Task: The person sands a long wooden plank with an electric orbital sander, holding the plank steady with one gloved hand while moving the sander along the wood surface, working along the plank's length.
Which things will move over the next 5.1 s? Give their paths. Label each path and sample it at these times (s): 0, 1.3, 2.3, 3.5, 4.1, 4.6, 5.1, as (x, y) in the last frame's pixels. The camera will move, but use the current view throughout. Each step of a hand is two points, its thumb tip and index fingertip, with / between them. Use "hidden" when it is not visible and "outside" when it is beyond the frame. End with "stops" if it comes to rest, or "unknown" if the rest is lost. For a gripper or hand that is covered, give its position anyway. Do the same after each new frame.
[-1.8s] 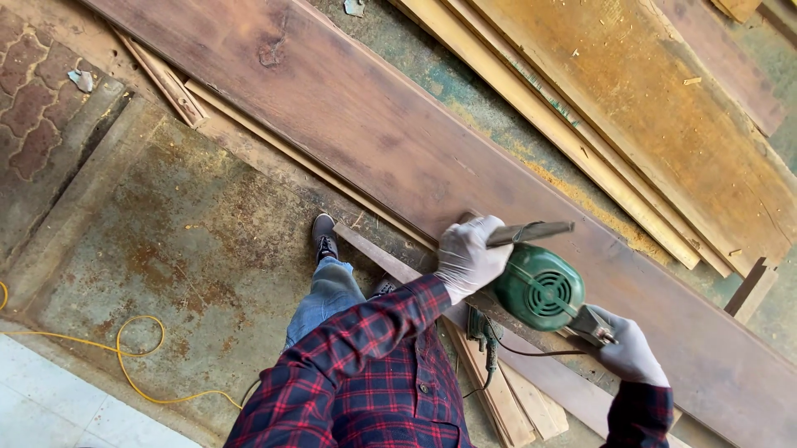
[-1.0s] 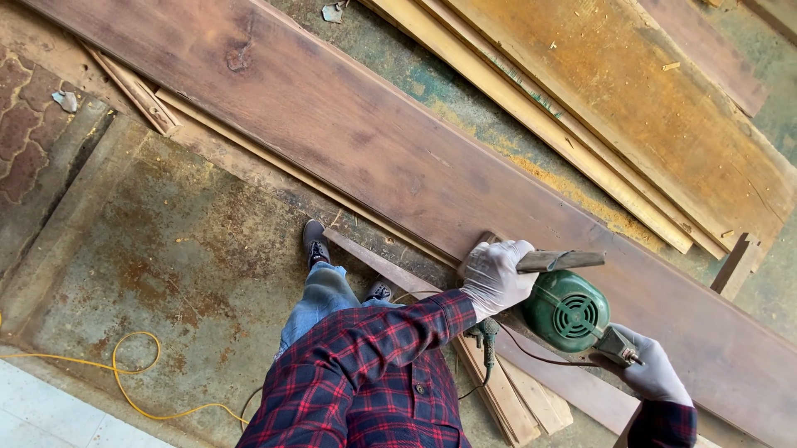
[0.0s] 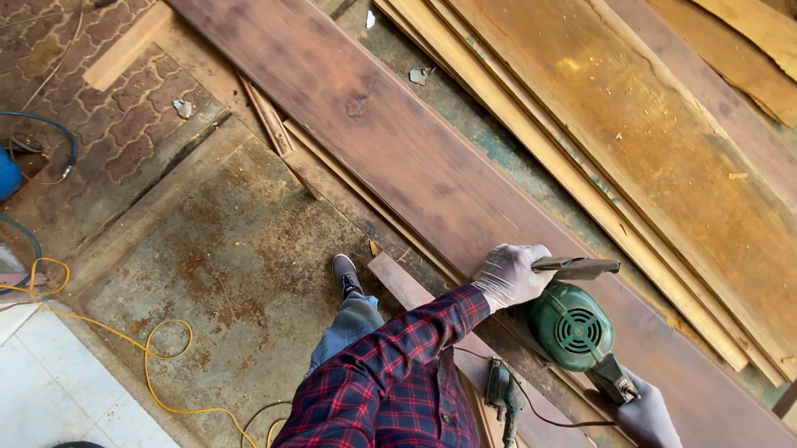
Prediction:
green electric orbital sander: (569, 326) (463, 195) (348, 126) (267, 78) (248, 82) (251, 113) (258, 118)
folded sandpaper sheet: (579, 268) (435, 124) (328, 49) outside outside (117, 5) (115, 9)
long reddish-brown plank: (511, 236) (511, 236) (511, 236) (511, 236) (399, 157) (391, 187) (451, 258)
left hand: (553, 269)/(547, 261) (415, 124)/(409, 126) (312, 51)/(311, 58) outside outside (104, 10)/(105, 18) (109, 15)/(113, 27)
right hand: (590, 393)/(598, 366) (492, 247)/(496, 231) (386, 193)/(396, 176) (281, 131)/(297, 114) (254, 119)/(274, 98) (261, 151)/(283, 130) (271, 158)/(291, 134)

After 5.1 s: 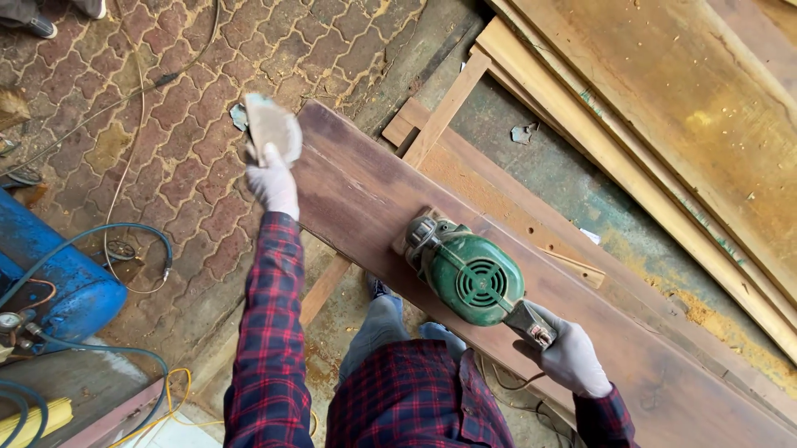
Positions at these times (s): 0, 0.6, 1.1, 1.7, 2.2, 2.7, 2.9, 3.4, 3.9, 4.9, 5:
green electric orbital sander: (472, 277) (466, 249) (453, 218) (539, 258) (543, 264) (490, 242) (469, 226) (426, 188) (383, 147) (359, 153) (366, 150)
folded sandpaper sheet: (273, 129) (466, 154) (441, 118) (542, 166) (552, 175) (488, 146) (461, 126) (413, 84) (364, 39) (332, 48) (344, 45)
left hand: (272, 143)/(266, 147) (444, 162)/(442, 160) (424, 132)/(422, 119) (520, 170)/(513, 174) (529, 180)/(521, 185) (469, 154)/(463, 156) (444, 136)/(439, 134) (396, 95)/(393, 92) (347, 47)/(348, 44) (315, 57)/(319, 59) (326, 53)/(329, 51)
right hand: (515, 344)/(520, 305) (508, 323)/(514, 287) (500, 293)/(507, 263) (570, 331)/(585, 317) (572, 336)/(582, 316) (526, 316)/(535, 287) (508, 303)/(516, 278) (474, 265)/(490, 248) (429, 224)/(442, 200) (414, 230)/(421, 199) (417, 229)/(428, 198)

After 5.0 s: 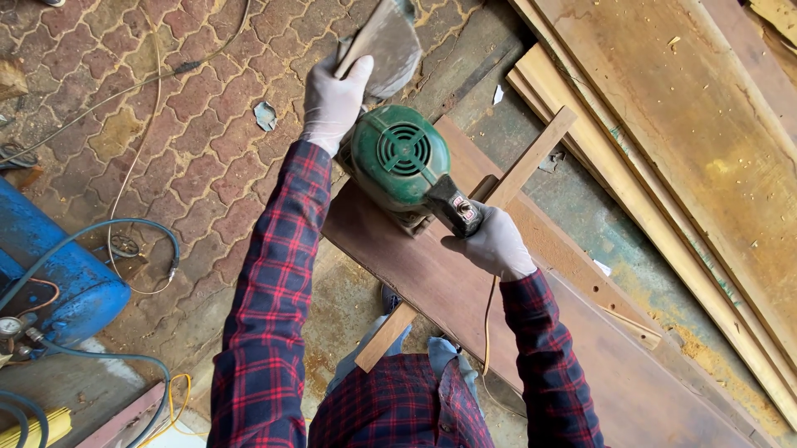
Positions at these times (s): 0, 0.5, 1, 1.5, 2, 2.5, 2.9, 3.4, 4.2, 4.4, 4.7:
green electric orbital sander: (398, 159) (427, 156) (448, 190) (520, 262) (555, 299) (555, 308) (501, 284) (412, 236) (345, 202) (346, 207) (363, 222)
folded sandpaper sheet: (385, 50) (428, 45) (448, 89) (527, 172) (568, 218) (569, 229) (501, 194) (392, 139) (315, 97) (314, 107) (338, 123)
left hand: (366, 58)/(367, 55) (410, 51)/(407, 54) (431, 96)/(430, 87) (507, 176)/(497, 182) (546, 224)/(535, 227) (547, 233)/(534, 236) (481, 204)/(472, 210) (375, 147)/(375, 136) (298, 110)/(300, 97) (298, 120)/(300, 114) (319, 134)/(321, 125)
right hand: (445, 243)/(455, 211) (460, 245)/(472, 224) (487, 274)/(500, 250) (550, 338)/(560, 309) (580, 368)/(587, 347) (577, 375)/(583, 351) (533, 354)/(541, 329) (455, 310)/(463, 273) (396, 276)/(406, 240) (399, 281)/(407, 241) (413, 296)/(422, 255)

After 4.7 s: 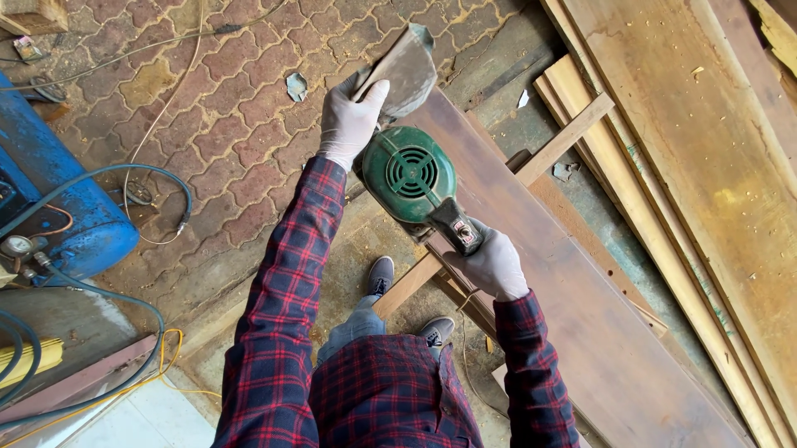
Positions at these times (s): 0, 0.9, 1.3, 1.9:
green electric orbital sander: (408, 175) (464, 267) (518, 318) (598, 379)
folded sandpaper sheet: (403, 73) (465, 176) (529, 235) (630, 319)
left hand: (385, 81)/(385, 74) (447, 180)/(441, 189) (506, 240)/(500, 241) (599, 320)/(595, 313)
right hand: (444, 256)/(457, 219) (493, 339)/(505, 297) (540, 383)/(554, 347) (602, 437)/(613, 408)

